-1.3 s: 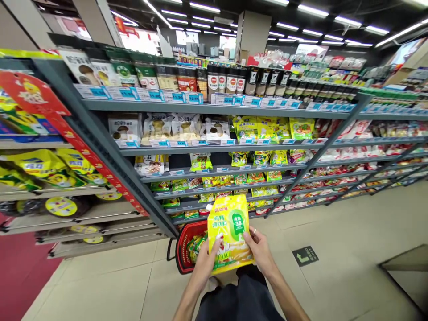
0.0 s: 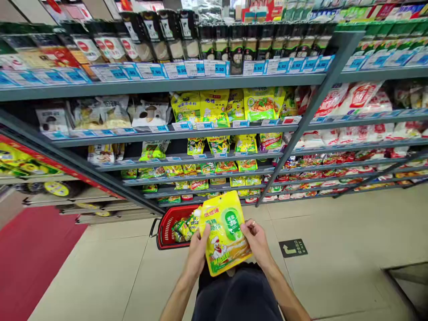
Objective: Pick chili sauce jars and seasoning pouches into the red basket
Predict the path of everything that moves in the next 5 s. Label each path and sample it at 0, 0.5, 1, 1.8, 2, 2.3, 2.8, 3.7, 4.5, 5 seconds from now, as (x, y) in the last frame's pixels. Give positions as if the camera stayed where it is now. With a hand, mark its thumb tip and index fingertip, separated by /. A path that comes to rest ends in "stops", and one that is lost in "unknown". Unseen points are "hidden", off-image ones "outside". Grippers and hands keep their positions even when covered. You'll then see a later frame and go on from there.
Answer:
yellow seasoning pouch with chef and green oval: (225, 232) (250, 215) (248, 229) (235, 250) (238, 251) (239, 254) (240, 250) (235, 253) (230, 268) (235, 260)
left hand: (212, 225)/(216, 224) (240, 228)/(242, 222) (232, 239)/(240, 236) (222, 257)/(227, 252) (226, 258)/(230, 253) (226, 259)/(229, 255) (225, 260)/(230, 254) (221, 263)/(228, 257) outside unknown
right hand: (242, 226)/(244, 233) (271, 216)/(271, 223) (267, 228)/(267, 234) (253, 245)/(252, 245) (256, 247)/(255, 248) (258, 248)/(256, 249) (255, 248)/(255, 247) (252, 249)/(252, 248) (244, 259)/(243, 259) (249, 252)/(248, 254)

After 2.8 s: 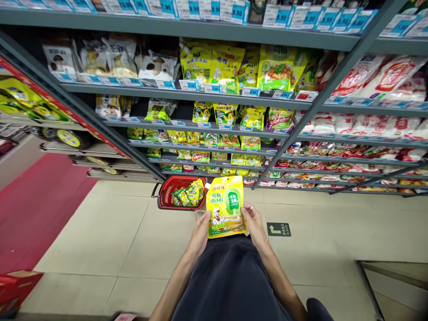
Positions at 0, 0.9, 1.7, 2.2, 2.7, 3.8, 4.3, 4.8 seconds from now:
yellow seasoning pouch with chef and green oval: (227, 207) (221, 209) (215, 221) (221, 215) (216, 203) (218, 194) (209, 172) (216, 170)
left hand: (212, 211)/(218, 210) (209, 213)/(215, 212) (155, 262)/(161, 258) unknown
right hand: (240, 207)/(241, 207) (238, 208)/(238, 208) (230, 214)/(229, 216) (235, 210)/(234, 213) (232, 203)/(231, 205) (232, 195)/(231, 198) (219, 175)/(220, 179) (221, 174)/(223, 173)

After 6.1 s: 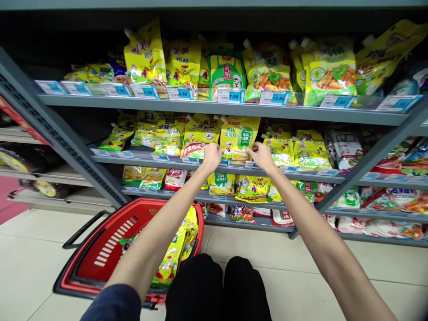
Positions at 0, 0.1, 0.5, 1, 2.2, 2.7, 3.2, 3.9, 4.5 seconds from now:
left hand: (225, 149)/(222, 154) (224, 149)/(222, 153) (216, 157)/(215, 150) (207, 167)/(208, 164) (213, 163)/(213, 164) (213, 158)/(214, 159) (219, 158)/(219, 160) stops
right hand: (246, 149)/(250, 150) (246, 150)/(249, 152) (250, 158)/(252, 151) (242, 165)/(239, 160) (232, 167)/(227, 163) (232, 160)/(230, 161) (239, 160)/(238, 163) (236, 161)/(235, 163) (238, 161)/(237, 160)

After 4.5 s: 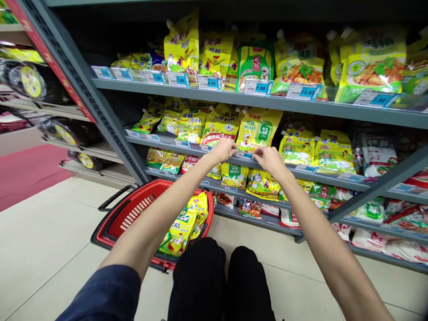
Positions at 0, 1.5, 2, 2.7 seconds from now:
yellow-green chicken bouillon pouch with blue lettering: (179, 231) (174, 232) (200, 218) (273, 243)
left hand: (236, 151)/(237, 152) (186, 218)/(182, 218) (201, 213)/(199, 199) (259, 247)/(261, 240)
right hand: (255, 155)/(254, 154) (244, 274)/(244, 261) (228, 267)/(235, 232) (276, 253)/(267, 241)

